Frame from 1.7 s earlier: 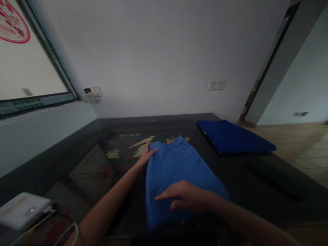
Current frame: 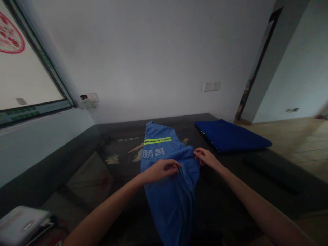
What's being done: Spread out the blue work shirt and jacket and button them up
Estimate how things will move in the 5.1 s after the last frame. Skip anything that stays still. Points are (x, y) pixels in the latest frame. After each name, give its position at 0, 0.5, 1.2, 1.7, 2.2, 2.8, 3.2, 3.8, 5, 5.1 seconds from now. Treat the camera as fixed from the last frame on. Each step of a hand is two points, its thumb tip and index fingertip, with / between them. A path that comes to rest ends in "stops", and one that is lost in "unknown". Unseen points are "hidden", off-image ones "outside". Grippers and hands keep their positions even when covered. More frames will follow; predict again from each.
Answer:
blue work shirt with reflective stripe: (169, 179) (169, 183) (172, 184) (161, 168) (170, 187) (174, 188) (174, 188) (168, 175) (166, 166) (166, 167)
left hand: (177, 175)/(183, 171) (173, 162)/(176, 166) (166, 158)/(166, 157) (123, 157)/(120, 157) (99, 190)/(98, 184) (160, 163)/(157, 150) (155, 160)/(156, 153) (141, 161)/(141, 158) (136, 157)/(136, 157) (136, 157)/(136, 158)
right hand: (194, 153)/(194, 153) (189, 165)/(184, 158) (193, 164)/(185, 156) (204, 153)/(203, 151) (234, 174)/(232, 173) (180, 157)/(178, 148) (182, 153)/(181, 150) (198, 158)/(195, 158) (199, 149)/(199, 149) (200, 147)/(199, 146)

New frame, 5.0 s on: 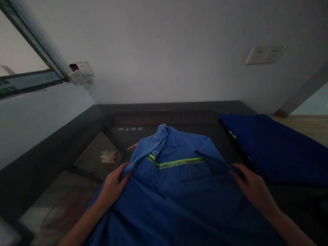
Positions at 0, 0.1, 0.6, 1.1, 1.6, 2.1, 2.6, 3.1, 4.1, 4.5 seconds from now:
blue work shirt with reflective stripe: (174, 191) (174, 194) (174, 196) (173, 200) (173, 190) (173, 186) (173, 183) (172, 179) (172, 181) (173, 178)
left hand: (132, 170)/(133, 166) (132, 170)/(133, 166) (132, 172)/(133, 165) (133, 171)/(132, 160) (138, 146)/(140, 140) (122, 141)/(119, 130) (169, 133)/(172, 132) (166, 136)/(169, 135) (172, 140)/(169, 141) (172, 134)/(172, 138)
right hand: (230, 171)/(228, 167) (232, 169)/(229, 162) (239, 168)/(227, 158) (220, 176)/(210, 167) (201, 158)/(198, 148) (204, 152)/(202, 145) (177, 141)/(173, 136) (176, 146)/(173, 143) (176, 139)/(174, 139) (175, 133)/(177, 138)

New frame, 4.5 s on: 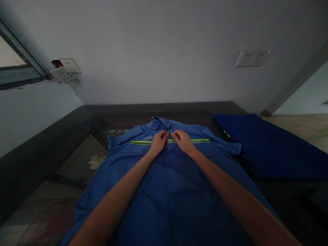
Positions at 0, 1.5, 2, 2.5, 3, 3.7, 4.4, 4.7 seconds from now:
left hand: (168, 134)/(167, 138) (172, 143)/(167, 145) (171, 143)/(167, 145) (173, 144)/(167, 147) (173, 146)/(167, 147) (174, 142)/(167, 146) (171, 139)/(167, 144) (171, 140)/(169, 144)
right hand: (171, 134)/(173, 139) (170, 139)/(173, 141) (171, 138)/(174, 141) (171, 139)/(174, 141) (170, 144)/(173, 142) (172, 140)/(175, 141) stops

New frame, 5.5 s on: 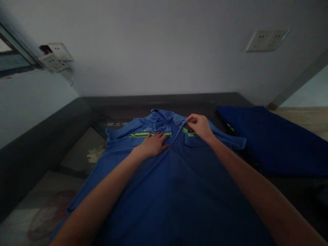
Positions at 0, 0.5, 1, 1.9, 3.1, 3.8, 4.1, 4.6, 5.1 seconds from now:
left hand: (168, 146)/(168, 136) (162, 137)/(166, 132) (169, 150)/(165, 151) (173, 149)/(171, 149) (173, 152)/(165, 153) (172, 150)/(165, 154) (171, 149)/(166, 154) (174, 153)/(174, 152) (169, 149)/(169, 148)
right hand: (186, 123)/(185, 123) (176, 140)/(173, 136) (173, 149)/(174, 150) (173, 147)/(174, 150) (174, 147)/(177, 150) (175, 148)/(175, 151) (174, 150)/(174, 153) (175, 150)/(171, 144) (179, 144)/(178, 145)

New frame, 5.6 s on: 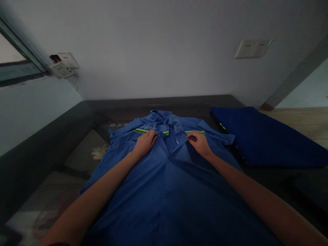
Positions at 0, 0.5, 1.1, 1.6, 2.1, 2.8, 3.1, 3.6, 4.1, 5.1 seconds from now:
left hand: (158, 138)/(157, 138) (155, 128)/(156, 125) (164, 145)/(163, 145) (167, 147)/(165, 150) (170, 147)/(168, 150) (167, 151)/(170, 148) (169, 154)/(168, 155) (168, 158)/(167, 155) (154, 148)/(156, 143) (170, 151)/(168, 156)
right hand: (188, 139)/(185, 139) (189, 133)/(186, 130) (173, 145)/(172, 148) (172, 147)/(171, 148) (169, 150)/(171, 150) (172, 149)/(166, 141) (171, 152)/(174, 151) (177, 138)/(180, 141) (171, 147)/(174, 151) (172, 152)/(171, 152)

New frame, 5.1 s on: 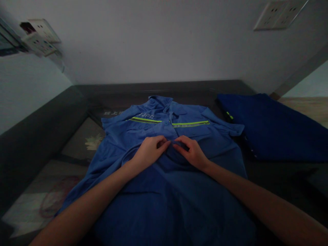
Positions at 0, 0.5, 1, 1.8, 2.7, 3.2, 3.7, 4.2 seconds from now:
left hand: (170, 143)/(168, 148) (170, 144)/(170, 146) (171, 145)/(168, 153) (171, 146)/(170, 151) (172, 145)/(168, 151) (172, 149)/(171, 153) (169, 152)/(169, 156) (162, 145)/(162, 145)
right hand: (173, 145)/(172, 144) (174, 144)/(172, 144) (171, 147)/(173, 148) (172, 147)/(172, 146) (175, 142)/(177, 147) (174, 149)/(176, 151) (172, 154)/(175, 158) (187, 134)/(189, 139)

